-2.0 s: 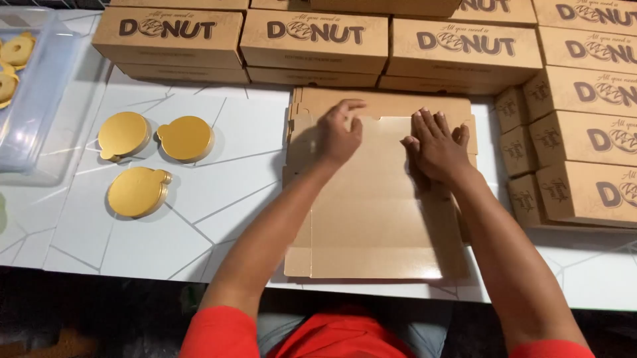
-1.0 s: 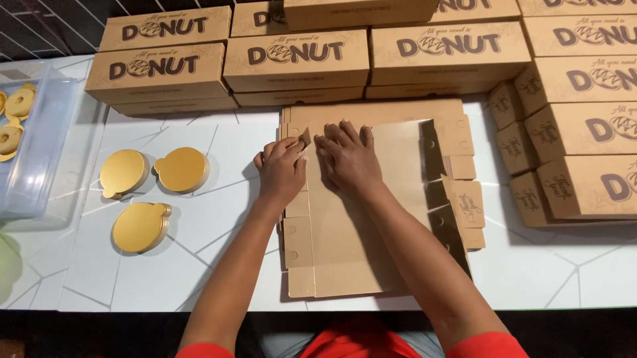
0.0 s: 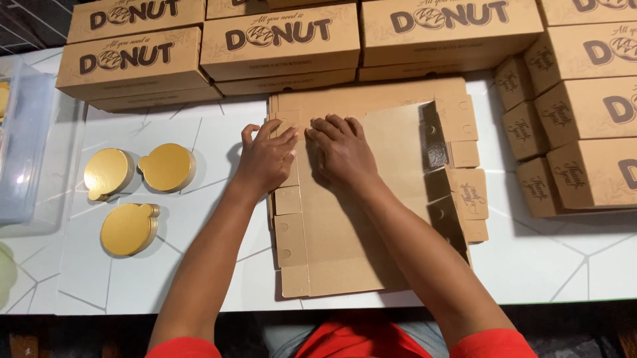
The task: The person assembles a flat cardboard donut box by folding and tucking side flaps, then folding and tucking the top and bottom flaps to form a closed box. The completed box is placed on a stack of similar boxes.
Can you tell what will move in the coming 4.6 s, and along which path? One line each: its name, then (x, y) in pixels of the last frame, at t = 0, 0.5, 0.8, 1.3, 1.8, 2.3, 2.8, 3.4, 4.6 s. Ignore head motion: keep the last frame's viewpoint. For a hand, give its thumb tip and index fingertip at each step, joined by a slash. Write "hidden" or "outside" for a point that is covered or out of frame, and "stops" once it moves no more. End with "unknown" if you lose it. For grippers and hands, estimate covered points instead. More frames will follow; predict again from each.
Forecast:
left hand: (290, 151)/(297, 140) (294, 144)/(300, 130) (291, 149)/(299, 135) (293, 146)/(300, 132) (291, 142)/(300, 129) (294, 143)/(301, 129) (296, 143)/(302, 128) (290, 155)/(299, 143) (300, 151)/(302, 143)

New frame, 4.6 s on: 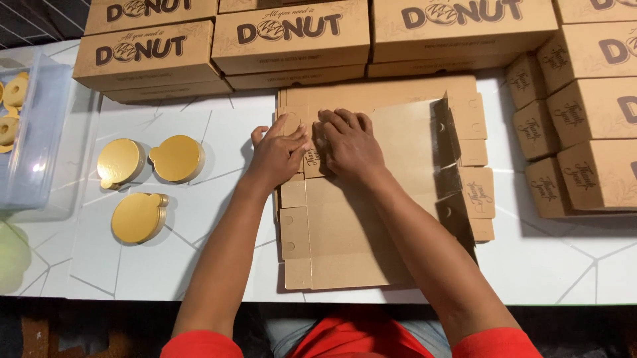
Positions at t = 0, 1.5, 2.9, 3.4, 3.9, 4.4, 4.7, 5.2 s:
left hand: (307, 146)/(309, 139) (305, 141)/(308, 131) (313, 166)/(314, 154) (312, 151)/(312, 143) (310, 138)/(310, 129) (310, 140)/(309, 130) (317, 168)/(316, 158) (310, 148)/(310, 140)

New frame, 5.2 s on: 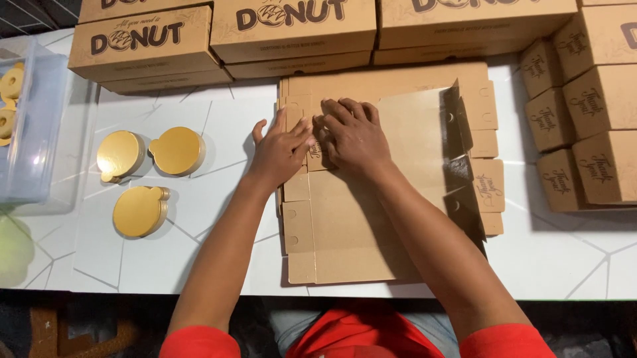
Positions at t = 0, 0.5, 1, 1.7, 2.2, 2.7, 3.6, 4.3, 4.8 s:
flat cardboard donut box blank: (377, 185) (377, 186) (377, 185) (380, 178) (379, 162) stops
left hand: (313, 140)/(313, 132) (285, 189)/(291, 165) (319, 170)/(308, 135) (319, 160)/(319, 148) (310, 156)/(312, 139) (316, 155)/(319, 147) (318, 165)/(318, 158) (318, 138)/(318, 132) (320, 155)/(322, 147)

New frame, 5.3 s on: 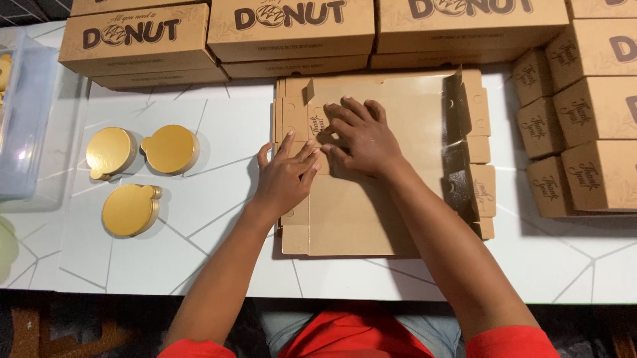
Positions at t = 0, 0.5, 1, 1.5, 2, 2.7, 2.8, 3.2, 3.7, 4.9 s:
left hand: (318, 165)/(319, 155) (320, 155)/(321, 146) (318, 144)/(319, 135) (308, 144)/(313, 133) (278, 196)/(286, 165) (322, 200)/(320, 184) (326, 210)/(316, 182) (302, 237)/(301, 187) (317, 193)/(316, 165) (325, 215)/(322, 177)
right hand: (325, 147)/(333, 133) (325, 147)/(333, 134) (326, 147)/(333, 135) (326, 151)/(333, 134) (322, 170)/(329, 134) (327, 168)/(327, 152) (326, 181)/(327, 151) (327, 179)/(328, 151) (325, 181)/(328, 152) (333, 166)/(320, 152)

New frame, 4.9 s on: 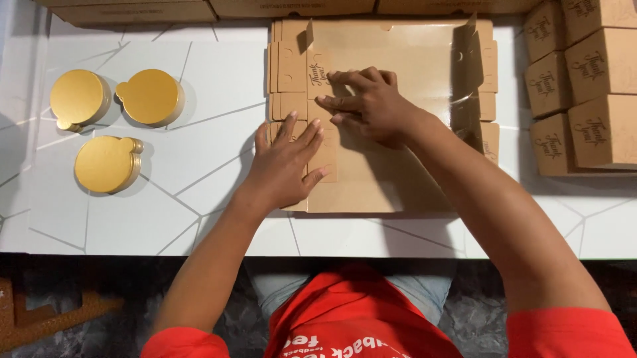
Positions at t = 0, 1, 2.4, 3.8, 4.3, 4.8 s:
left hand: (324, 171)/(321, 131) (320, 173)/(325, 140) (311, 153)/(321, 121) (317, 175)/(326, 153) stops
right hand: (334, 119)/(320, 103) (337, 117)/(319, 102) (336, 117)/(320, 102) (332, 114)/(324, 102) (324, 111)/(323, 83) (327, 103)/(331, 103)

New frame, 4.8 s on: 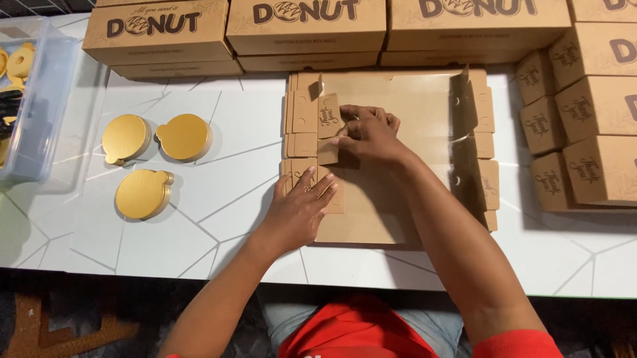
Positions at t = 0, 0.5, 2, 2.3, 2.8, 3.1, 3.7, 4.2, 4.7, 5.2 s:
left hand: (326, 208)/(336, 190) (325, 199)/(332, 181) (348, 167)/(334, 92) (337, 158)/(330, 88) (339, 147)/(328, 84) (338, 155)/(332, 100) (341, 140)/(331, 89) (340, 141)/(334, 96) (343, 208)/(333, 150) (340, 211)/(328, 155)
right hand: (336, 143)/(340, 142) (335, 152)/(345, 127) (342, 150)/(340, 137) (340, 151)/(341, 137) (339, 150)/(341, 137) (341, 150)/(339, 136) (347, 150)/(340, 136) (348, 149)/(341, 134) (343, 151)/(343, 136) (342, 152)/(343, 136)

